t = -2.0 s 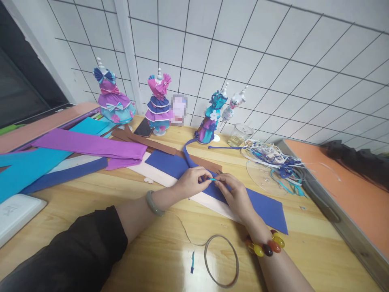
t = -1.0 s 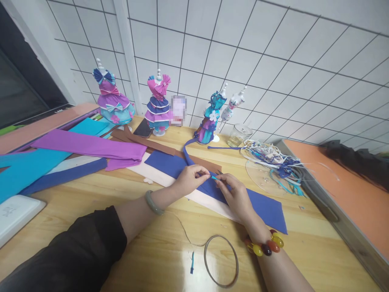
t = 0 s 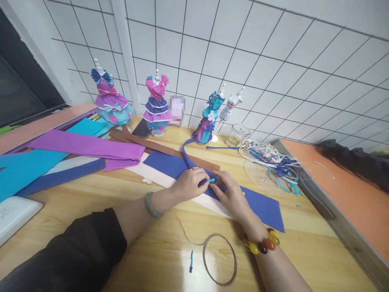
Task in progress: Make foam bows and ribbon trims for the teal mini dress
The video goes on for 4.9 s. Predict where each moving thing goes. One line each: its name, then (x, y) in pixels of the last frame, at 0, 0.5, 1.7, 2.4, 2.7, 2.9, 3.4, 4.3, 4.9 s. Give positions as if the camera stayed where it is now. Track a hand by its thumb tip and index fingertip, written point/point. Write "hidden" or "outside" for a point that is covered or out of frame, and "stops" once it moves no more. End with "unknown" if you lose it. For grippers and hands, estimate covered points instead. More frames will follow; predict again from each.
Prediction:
small teal and blue foam bow piece: (211, 180) (210, 180) (210, 181) (212, 182) (211, 181) (210, 182) (210, 182) (210, 181) (204, 163)
left hand: (207, 182)/(210, 182) (207, 182)/(210, 181) (206, 182)/(211, 184) (208, 183)/(210, 184) (208, 183)/(211, 183) (208, 182)/(211, 183) (209, 183)/(210, 181) (209, 183)/(211, 184) (201, 166)/(202, 166)
right hand: (214, 184)/(211, 173) (215, 183)/(210, 184) (214, 184)/(209, 185) (214, 184)/(210, 182) (214, 184)/(211, 185) (214, 184)/(211, 184) (214, 184)/(210, 183) (214, 184)/(210, 184) (191, 221)/(197, 222)

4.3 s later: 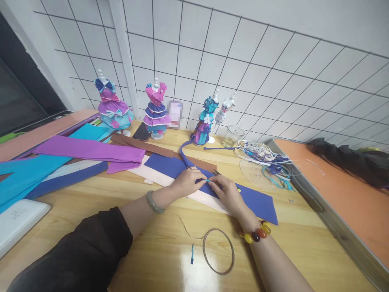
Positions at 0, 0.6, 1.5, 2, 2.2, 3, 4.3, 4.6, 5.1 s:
small teal and blue foam bow piece: (208, 180) (201, 163) (199, 156) (209, 170) (205, 165) (202, 152) (194, 147) (201, 151) (206, 158)
thin roll of double-sided tape: (218, 251) (218, 251) (215, 229) (222, 219) (224, 217) (214, 215) (201, 226) stops
left hand: (206, 182)/(209, 182) (199, 166)/(200, 166) (197, 160)/(197, 161) (208, 171)/(206, 172) (204, 167)/(203, 168) (198, 158)/(201, 155) (194, 150)/(193, 152) (200, 153)/(199, 156) (205, 161)/(204, 163)
right hand: (211, 183)/(208, 183) (191, 217)/(197, 218) (210, 204)/(210, 207) (208, 190)/(204, 193) (206, 189)/(202, 193) (207, 182)/(196, 191) (196, 208)/(187, 200) (193, 202)/(188, 190) (193, 195)/(190, 198)

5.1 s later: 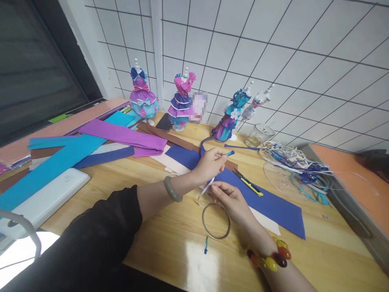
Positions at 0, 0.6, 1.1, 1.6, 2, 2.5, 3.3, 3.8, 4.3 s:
small teal and blue foam bow piece: (230, 153) (231, 155) (232, 153) (225, 148) (220, 146) (211, 140) (207, 141) (226, 149) (236, 173)
thin roll of double-sided tape: (216, 221) (217, 220) (217, 220) (216, 220) (216, 222) (217, 221) (219, 219) (219, 198) (224, 199)
left hand: (229, 156)/(227, 158) (230, 158)/(228, 159) (229, 156)/(228, 158) (223, 151)/(222, 153) (220, 149)/(218, 150) (210, 143)/(210, 145) (206, 144)/(206, 146) (224, 153)/(223, 154) (235, 174)/(232, 175)
right hand: (213, 188)/(210, 191) (213, 189)/(208, 186) (211, 187)/(205, 192) (206, 197)/(204, 194) (204, 202)/(202, 195) (205, 197)/(202, 194) (213, 187)/(208, 193) (237, 172)/(234, 171) (239, 172)/(236, 171)

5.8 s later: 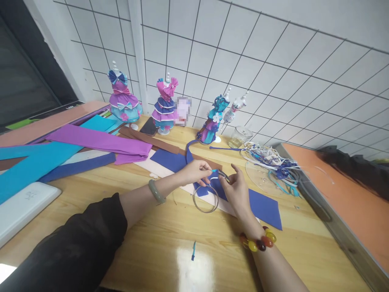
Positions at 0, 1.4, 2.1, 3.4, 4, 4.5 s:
small teal and blue foam bow piece: (215, 173) (217, 167) (216, 164) (220, 170) stops
thin roll of double-sided tape: (205, 197) (208, 203) (211, 205) stops
yellow and black snips: (226, 178) (239, 189) hidden hidden hidden hidden
right hand: (222, 178)/(232, 165) (217, 179)/(216, 186) (212, 179)/(213, 181) (220, 175)/(218, 181) stops

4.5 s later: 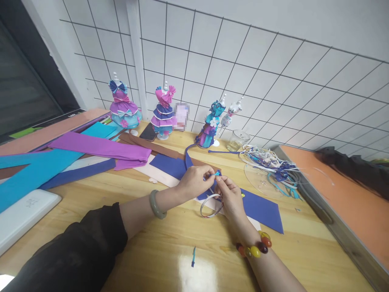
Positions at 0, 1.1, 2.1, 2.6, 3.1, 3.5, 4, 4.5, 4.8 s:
left hand: (214, 177)/(215, 178) (217, 176)/(216, 178) (212, 173)/(212, 176) (214, 172)/(212, 175) (214, 175)/(216, 178) (212, 178)/(212, 183) stops
right hand: (218, 178)/(217, 183) (218, 178)/(216, 180) (216, 179)/(213, 180) (215, 180)/(213, 177) (216, 180)/(215, 177) (215, 182)/(213, 179) (215, 182)/(213, 176) (216, 183)/(215, 180) (216, 182)/(215, 181)

